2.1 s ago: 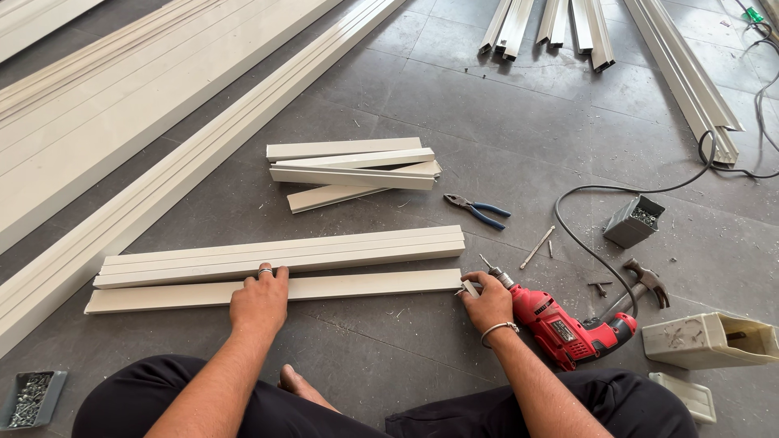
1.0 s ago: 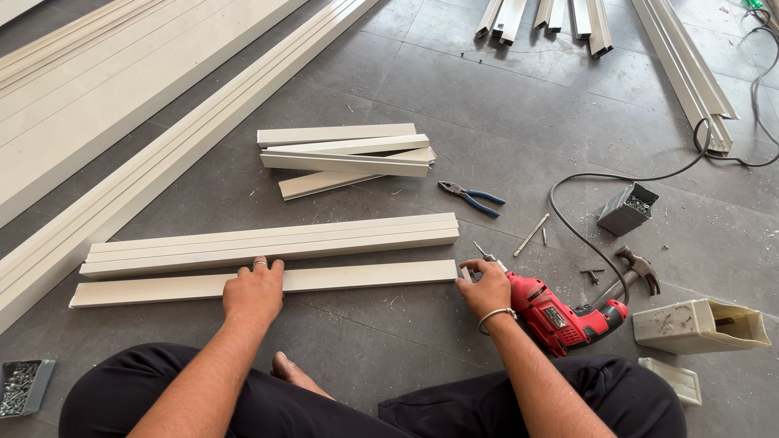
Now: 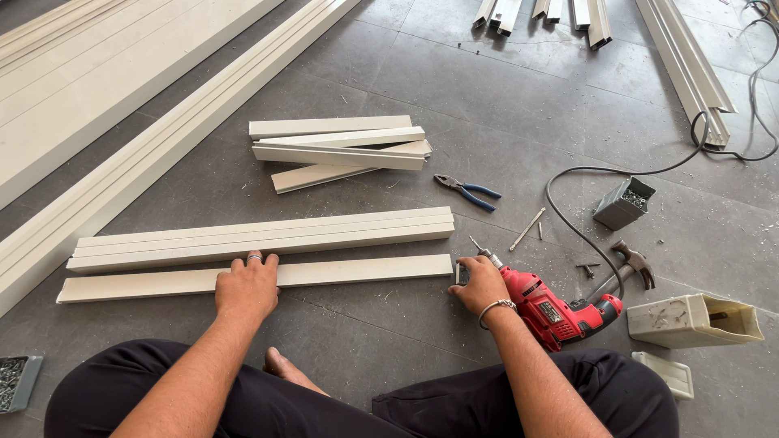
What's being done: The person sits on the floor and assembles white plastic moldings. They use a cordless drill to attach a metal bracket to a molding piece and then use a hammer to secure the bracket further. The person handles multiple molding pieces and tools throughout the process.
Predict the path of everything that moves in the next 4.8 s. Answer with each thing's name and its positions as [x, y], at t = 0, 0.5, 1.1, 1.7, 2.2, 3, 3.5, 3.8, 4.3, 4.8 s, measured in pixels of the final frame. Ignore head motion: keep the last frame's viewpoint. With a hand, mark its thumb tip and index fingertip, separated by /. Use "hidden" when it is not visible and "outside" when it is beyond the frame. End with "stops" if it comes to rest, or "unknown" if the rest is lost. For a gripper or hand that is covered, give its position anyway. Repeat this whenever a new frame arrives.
small metal bracket: [460, 274] [463, 274] [462, 272] [459, 263] [458, 268] [454, 261] [448, 261] stops
right hand: [450, 291]/[460, 259] [451, 290]/[459, 261] [450, 287]/[457, 259] [448, 279]/[453, 249] [449, 284]/[453, 254] [453, 270]/[445, 244] [449, 275]/[450, 234] [447, 276]/[449, 238] stops

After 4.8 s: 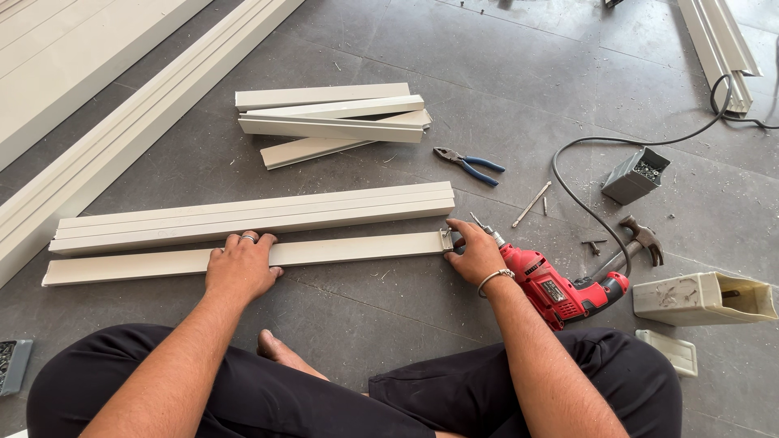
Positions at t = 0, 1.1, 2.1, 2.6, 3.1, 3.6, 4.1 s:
short white molding: [331, 129] [331, 129] [331, 129] [331, 129] [338, 123] [355, 134] [286, 249]
small metal insert clip: hidden hidden [487, 233] [481, 220] [485, 205] [454, 225] [412, 253]
left hand: [280, 275]/[270, 242] [276, 273]/[267, 245] [302, 254]/[287, 230] [296, 220]/[285, 202] [371, 141]/[368, 107] [366, 139]/[384, 125] [293, 258]/[313, 240]
right hand: [447, 257]/[447, 220] [447, 257]/[445, 230] [472, 221]/[470, 217] [477, 208]/[476, 201] [491, 185]/[491, 180] [461, 180]/[466, 150] [413, 264]/[408, 246]

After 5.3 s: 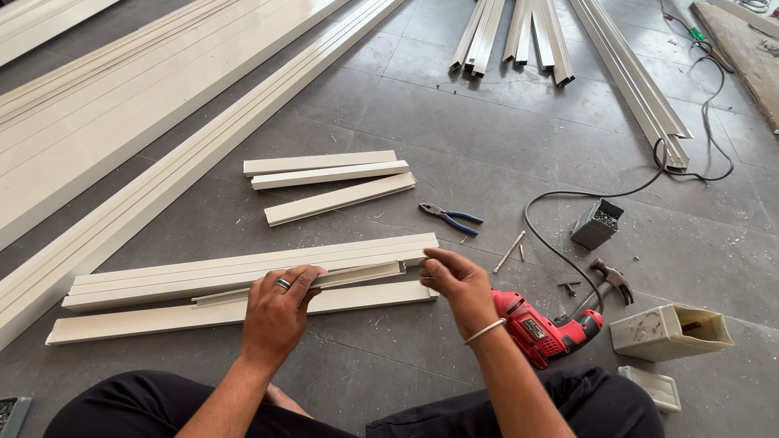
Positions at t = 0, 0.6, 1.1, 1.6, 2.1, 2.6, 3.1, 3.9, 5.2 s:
short white molding: [299, 283] [329, 295] [309, 293] [316, 311] [317, 315] [320, 316] [314, 314] [311, 314] [410, 263]
small metal insert clip: hidden [422, 307] [452, 263] [407, 278] [409, 279] [410, 281] [403, 274] [407, 290] hidden
left hand: [317, 291]/[319, 269] [336, 307]/[342, 286] [313, 286]/[320, 271] [329, 304]/[333, 288] [331, 308]/[336, 292] [331, 309]/[338, 292] [325, 300]/[332, 290] [321, 298]/[328, 298] [421, 275]/[412, 253]
right hand: [432, 263]/[426, 253] [430, 293]/[428, 301] [461, 255]/[454, 258] [408, 290]/[410, 273] [412, 290]/[417, 280] [416, 290]/[414, 292] [415, 281]/[410, 274] [412, 304]/[411, 301] [435, 309]/[431, 265]

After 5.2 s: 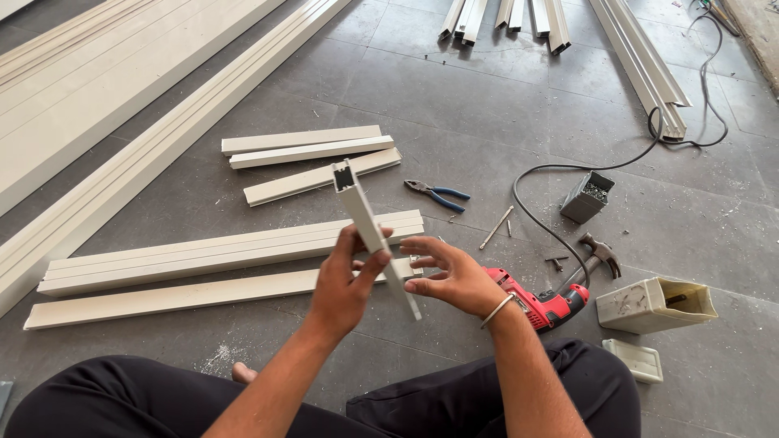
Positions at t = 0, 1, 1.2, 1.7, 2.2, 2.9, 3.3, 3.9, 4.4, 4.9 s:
long white molding: [225, 292] [225, 292] [225, 292] [218, 293] [235, 273] [285, 287] [283, 289] [276, 291] stops
short white molding: [375, 241] [383, 222] [358, 199] [331, 204] [364, 110] [384, 104] [386, 114] [396, 106] stops
left hand: [387, 254]/[381, 231] [410, 274]/[394, 250] [376, 243]/[369, 232] [366, 228]/[362, 216] [405, 154]/[397, 153] [447, 193]/[403, 150] [442, 193]/[417, 168] [442, 194]/[408, 161] [449, 192]/[412, 162] [449, 204]/[411, 173]
right hand: [405, 288]/[404, 243] [426, 272]/[425, 252] [438, 271]/[438, 242] [407, 288]/[407, 263] [434, 221]/[419, 220] [457, 213]/[427, 220] [468, 213]/[428, 221] stops

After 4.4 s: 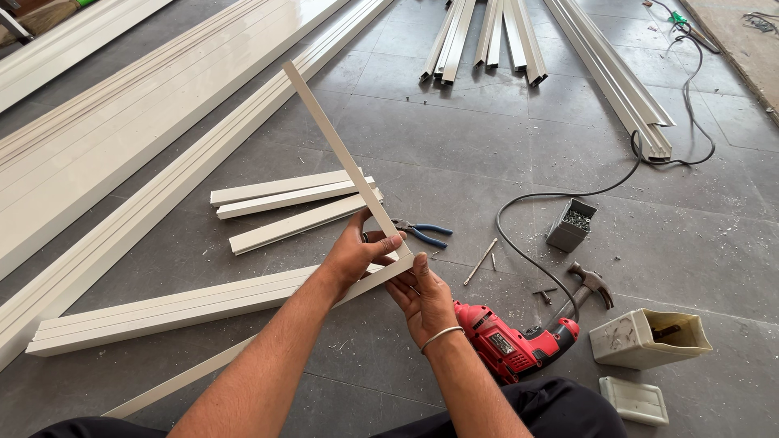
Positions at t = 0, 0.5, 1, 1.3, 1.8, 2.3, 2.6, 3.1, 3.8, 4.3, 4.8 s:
short white molding: [347, 161] [348, 160] [349, 163] [347, 161] [356, 181] [356, 176] [356, 177] [358, 178] [357, 177] [357, 174] [336, 178]
left hand: [402, 237]/[373, 208] [404, 249]/[374, 218] [404, 256]/[372, 220] [402, 255]/[371, 218] [394, 243]/[374, 227] [396, 244]/[373, 224] [397, 243]/[376, 223] [398, 244]/[376, 224] [399, 245]/[376, 223] [401, 247]/[376, 223] [392, 258]/[362, 229]
right hand: [425, 255]/[397, 260] [422, 257]/[396, 262] [420, 258]/[393, 265] [436, 252]/[394, 266] [405, 262]/[392, 262] [407, 262]/[394, 261] [409, 262]/[395, 260] [408, 262]/[396, 261] [409, 263]/[396, 262] [410, 263]/[396, 262] [401, 281]/[394, 281]

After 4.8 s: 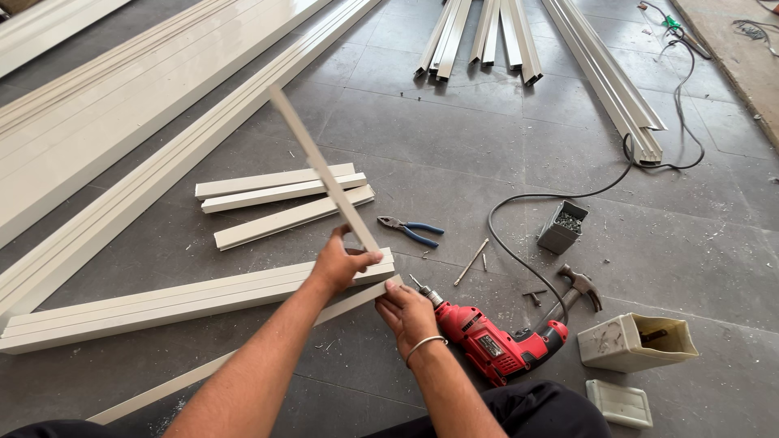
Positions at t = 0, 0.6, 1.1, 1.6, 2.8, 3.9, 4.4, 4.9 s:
long white molding: [243, 350] [201, 314] [214, 313] [191, 330] [201, 346] [215, 337] [219, 337] [216, 326]
short white molding: [326, 174] [261, 200] [282, 216] [295, 203] stops
small metal bracket: hidden hidden [397, 298] [397, 298] [361, 315] [366, 284] stops
claw hammer: [568, 298] [568, 298] [568, 298] [568, 298] [568, 298] [567, 278] [599, 225] [421, 290]
left hand: [382, 258]/[352, 227] [338, 239]/[326, 244] [331, 241]/[313, 247] [327, 321]/[325, 301] [376, 339]/[367, 304] [380, 335]/[370, 308] [386, 334]/[376, 307] [364, 323]/[356, 298]
right hand: [391, 281]/[384, 281] [384, 285]/[380, 291] [376, 288]/[376, 295] [383, 302]/[391, 317] [374, 323]/[370, 307] [550, 272]/[562, 277] [575, 214]/[593, 212] [405, 277]/[407, 267]

